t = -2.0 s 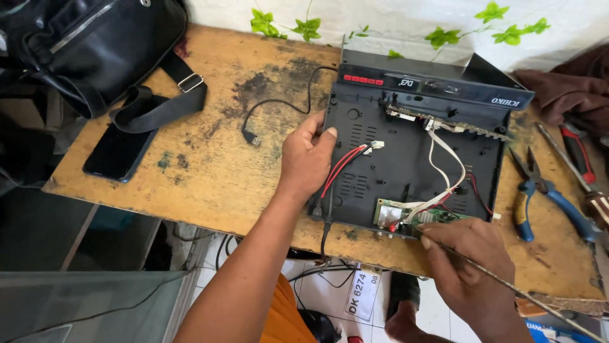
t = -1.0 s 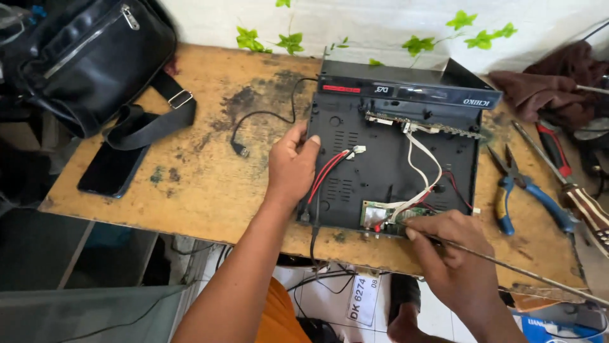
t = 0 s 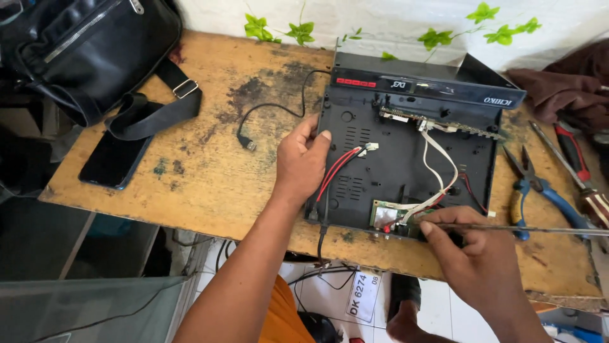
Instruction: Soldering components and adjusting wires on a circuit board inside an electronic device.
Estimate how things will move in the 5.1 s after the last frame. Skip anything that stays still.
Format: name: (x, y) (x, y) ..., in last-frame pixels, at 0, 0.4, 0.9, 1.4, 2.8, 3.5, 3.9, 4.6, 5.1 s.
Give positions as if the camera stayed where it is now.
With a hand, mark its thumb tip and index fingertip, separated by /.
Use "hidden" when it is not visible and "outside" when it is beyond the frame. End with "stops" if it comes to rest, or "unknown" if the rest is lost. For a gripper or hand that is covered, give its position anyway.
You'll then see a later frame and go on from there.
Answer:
long screwdriver with orange handle: (542, 230) (541, 238) (560, 244) (558, 253) (526, 259) (534, 286) (532, 272) (536, 275) (530, 268)
left hand: (327, 132)/(332, 114) (325, 133)/(333, 117) (327, 133)/(334, 119) (327, 137)/(336, 126) (326, 133)/(330, 113) (326, 135)/(313, 110) (350, 183)/(360, 170) (394, 208)/(387, 208) (376, 205)/(375, 220)
right hand: (429, 225)/(424, 224) (425, 228)/(423, 222) (428, 230)/(421, 225) (430, 234)/(424, 230) (412, 219)/(410, 215) stops

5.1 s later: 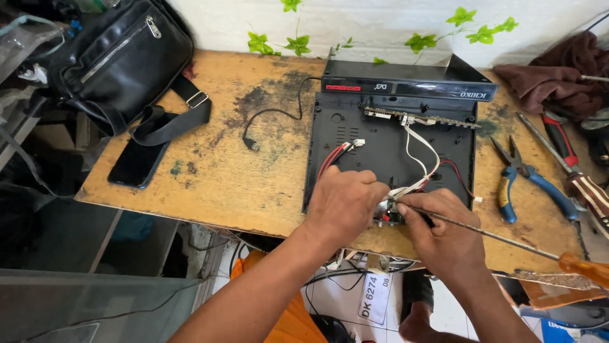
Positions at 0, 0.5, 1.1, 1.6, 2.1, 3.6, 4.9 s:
long screwdriver with orange handle: (509, 241) (519, 250) (513, 259) (509, 216) (507, 213) (506, 213) (502, 206)
left hand: (368, 193)/(368, 207) (386, 178)/(389, 178) (388, 167)/(401, 166) (382, 173)/(386, 174) stops

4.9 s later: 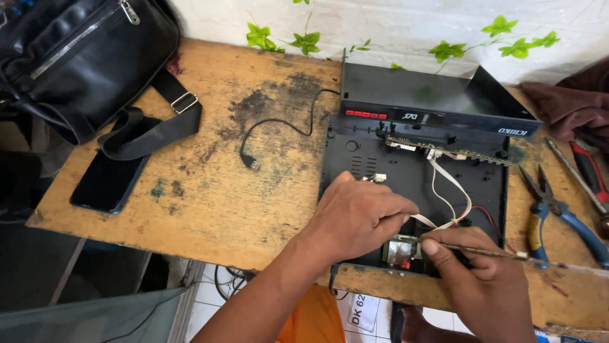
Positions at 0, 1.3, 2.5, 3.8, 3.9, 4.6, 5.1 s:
long screwdriver with orange handle: (550, 264) (554, 267) (550, 268) (542, 271) (536, 275) (525, 281) (531, 284)
left hand: (407, 212)/(414, 216) (407, 213)/(412, 217) (403, 218)/(420, 223) (393, 225)/(400, 231) (392, 226)/(399, 232) (385, 221)/(404, 230) (385, 220)/(404, 229)
right hand: (430, 245)/(424, 245) (431, 246)/(428, 247) (435, 247)/(430, 247) (419, 249)/(414, 245) (416, 249)/(413, 247) (418, 245)/(413, 243) (423, 245)/(418, 240)

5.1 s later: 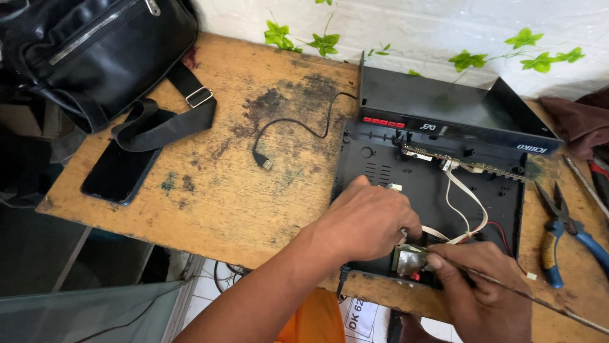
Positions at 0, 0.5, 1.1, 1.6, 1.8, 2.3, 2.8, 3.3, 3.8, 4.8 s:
long screwdriver with orange handle: (547, 305) (543, 298) (579, 253) (572, 274) (574, 265) (573, 268) (574, 262) (570, 252) (574, 262) (576, 261)
left hand: (397, 229)/(415, 239) (395, 229)/(414, 238) (401, 240)/(410, 243) (403, 243)/(410, 243) (403, 241)/(410, 242) (402, 241)/(412, 241) (404, 242)/(411, 242) stops
right hand: (435, 257)/(430, 252) (430, 258)/(425, 258) (454, 248)/(448, 257) (450, 251)/(443, 254) (447, 253)/(441, 255) (447, 253)/(443, 252) (445, 254)/(439, 253) (441, 257)/(434, 262) (441, 253)/(437, 253) (443, 254)/(437, 253)

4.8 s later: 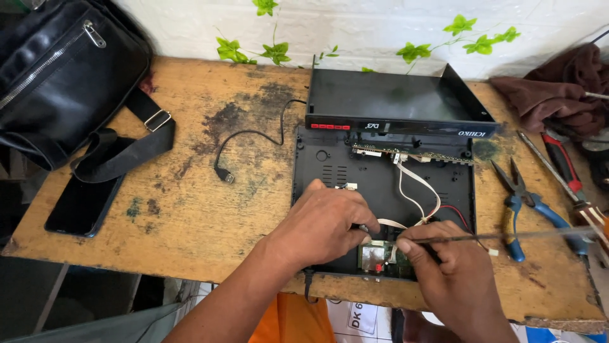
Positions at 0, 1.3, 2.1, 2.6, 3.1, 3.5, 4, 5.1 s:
long screwdriver with orange handle: (523, 234) (524, 247) (521, 256) (516, 241) (522, 235) (525, 249) (526, 246) (513, 255)
left hand: (369, 239)/(375, 234) (368, 239)/(374, 234) (366, 239)/(375, 234) (364, 237)/(375, 234) (366, 238)/(374, 233) (354, 261)/(372, 243) (360, 262)/(367, 245) (358, 239)/(360, 238)
right hand: (404, 243)/(400, 243) (409, 244)/(404, 243) (413, 238)/(409, 241) (407, 244)/(403, 246) (407, 243)/(403, 246) (417, 241)/(412, 244) (423, 245)/(429, 278) (407, 249)/(404, 250)

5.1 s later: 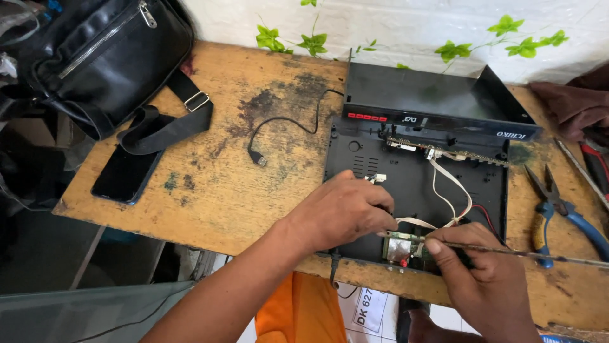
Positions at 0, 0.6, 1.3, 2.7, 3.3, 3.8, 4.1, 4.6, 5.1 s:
long screwdriver with orange handle: (547, 257) (548, 257) (585, 290) (594, 302) (575, 300) (570, 300) (571, 298) (573, 303) (565, 307)
left hand: (385, 230)/(388, 229) (384, 222)/(395, 234) (405, 210)/(410, 188) (422, 248)/(432, 232) (416, 239)/(425, 232) stops
right hand: (435, 244)/(431, 245) (436, 238)/(431, 241) (455, 237)/(446, 236) (463, 251)/(447, 245) (457, 249)/(444, 245) (454, 249)/(443, 242) (452, 248)/(441, 241) (453, 247)/(441, 242) (455, 251)/(444, 241)

